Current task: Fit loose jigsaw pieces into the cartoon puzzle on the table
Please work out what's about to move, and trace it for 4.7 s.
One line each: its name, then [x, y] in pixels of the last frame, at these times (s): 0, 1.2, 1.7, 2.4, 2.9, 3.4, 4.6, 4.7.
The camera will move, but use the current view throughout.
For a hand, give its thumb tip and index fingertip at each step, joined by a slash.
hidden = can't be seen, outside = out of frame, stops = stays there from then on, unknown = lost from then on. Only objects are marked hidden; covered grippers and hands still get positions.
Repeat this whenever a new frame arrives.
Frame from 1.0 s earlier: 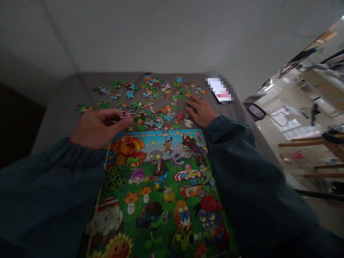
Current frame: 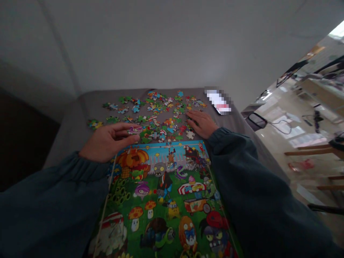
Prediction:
purple jigsaw piece: [134, 130] [146, 150] [147, 153] [148, 162] [148, 166] hidden [150, 170] [150, 170]
left hand: [141, 139]/[141, 130] [151, 152]/[151, 153] [150, 157]/[151, 156] [150, 168]/[151, 165] [148, 173]/[150, 171] unknown
right hand: [188, 122]/[185, 115] [187, 122]/[184, 118] [165, 114]/[159, 106] [131, 134]/[121, 124] [111, 146]/[99, 140] [135, 133]/[123, 132] [116, 141]/[113, 140] [115, 140]/[111, 138]

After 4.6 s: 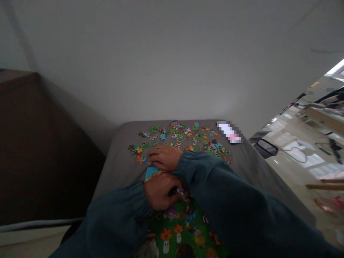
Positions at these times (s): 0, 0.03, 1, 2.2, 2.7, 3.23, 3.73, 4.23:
purple jigsaw piece: [180, 192] [180, 192] hidden [167, 167] [165, 166] [167, 168] [168, 169] [161, 148]
right hand: [151, 163]/[147, 161] [150, 162]/[146, 160] [154, 163]/[149, 157] [183, 158]/[177, 152] [182, 159]/[179, 153] [180, 164]/[175, 155] [180, 161]/[177, 156] [175, 136]/[173, 132]

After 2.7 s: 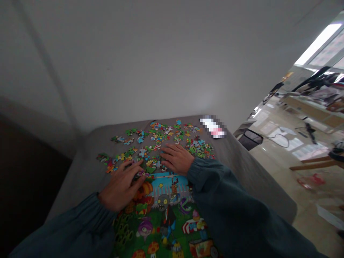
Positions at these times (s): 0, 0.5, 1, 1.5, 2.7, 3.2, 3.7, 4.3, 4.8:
purple jigsaw piece: [141, 174] [144, 176] [145, 177] [130, 156] [156, 175] [158, 178] [155, 174] [158, 177] [158, 176]
left hand: [145, 175]/[143, 176] [148, 178]/[146, 179] [149, 181]/[149, 178] [139, 158]/[136, 162] [168, 181]/[156, 184] [170, 185]/[160, 190] [164, 178]/[155, 187] [167, 179]/[151, 195] [166, 179]/[155, 192]
right hand: [161, 164]/[159, 156] [159, 170]/[154, 160] [159, 166]/[157, 160] [152, 138]/[151, 134] [164, 172]/[162, 166] [164, 171]/[156, 168] [166, 165]/[169, 164] [158, 178]/[164, 170] [161, 173]/[164, 169]

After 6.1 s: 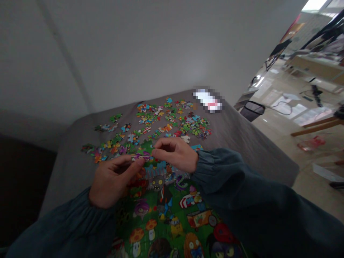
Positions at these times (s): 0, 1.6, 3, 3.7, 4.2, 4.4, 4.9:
purple jigsaw piece: [141, 156] [141, 155] hidden [149, 148] [146, 158] [145, 156] [146, 159]
green jigsaw piece: [147, 149] [148, 150] [152, 187] [164, 145] [159, 153] [158, 154] [156, 157]
right hand: [146, 156]/[155, 158] [150, 152]/[143, 148] [148, 190]/[134, 195] [156, 151]/[152, 144] [150, 163]/[147, 155] [150, 164]/[146, 153] [150, 168]/[147, 158]

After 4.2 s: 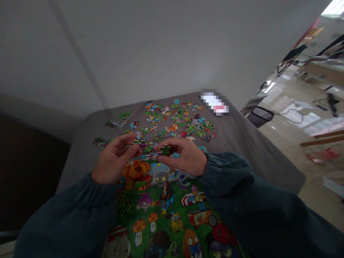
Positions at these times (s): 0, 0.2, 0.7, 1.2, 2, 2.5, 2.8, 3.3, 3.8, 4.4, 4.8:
purple jigsaw piece: [153, 154] [152, 152] [152, 155] [148, 157] [147, 157] [147, 158] [148, 163] [146, 183] [141, 198] [142, 200] [142, 202]
green jigsaw piece: [166, 150] [164, 151] [162, 154] [163, 155] [162, 154] [161, 154] [161, 161] [155, 176] [152, 191] [153, 193] [149, 188]
left hand: [142, 146]/[136, 140] [149, 150]/[148, 148] [157, 157]/[154, 154] [156, 160]/[154, 153] [156, 159]/[151, 155] [154, 161]/[154, 155] [154, 166]/[156, 154] [152, 187]/[159, 167] [147, 204]/[156, 182] [145, 203]/[153, 183] [148, 194]/[147, 184]
right hand: [156, 159]/[154, 151] [156, 160]/[153, 149] [156, 164]/[154, 155] [155, 165]/[155, 163] [154, 159]/[157, 163] [156, 159]/[154, 153] [155, 168]/[151, 161] [151, 188]/[146, 174] [147, 207]/[140, 186] [146, 208]/[139, 189] [153, 205]/[148, 197]

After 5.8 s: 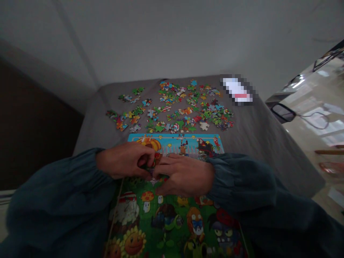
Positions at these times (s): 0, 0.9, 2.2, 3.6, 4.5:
dark multicolored jigsaw piece: hidden hidden hidden [138, 108] [149, 125]
left hand: [152, 178]/[146, 167] [156, 161]/[156, 161] [153, 132]/[158, 124] [154, 115]/[151, 113] [161, 128]/[154, 126]
right hand: [161, 193]/[159, 195] [161, 196]/[150, 190] [156, 198]/[153, 192] [159, 168]/[153, 167] [163, 158]/[159, 157]

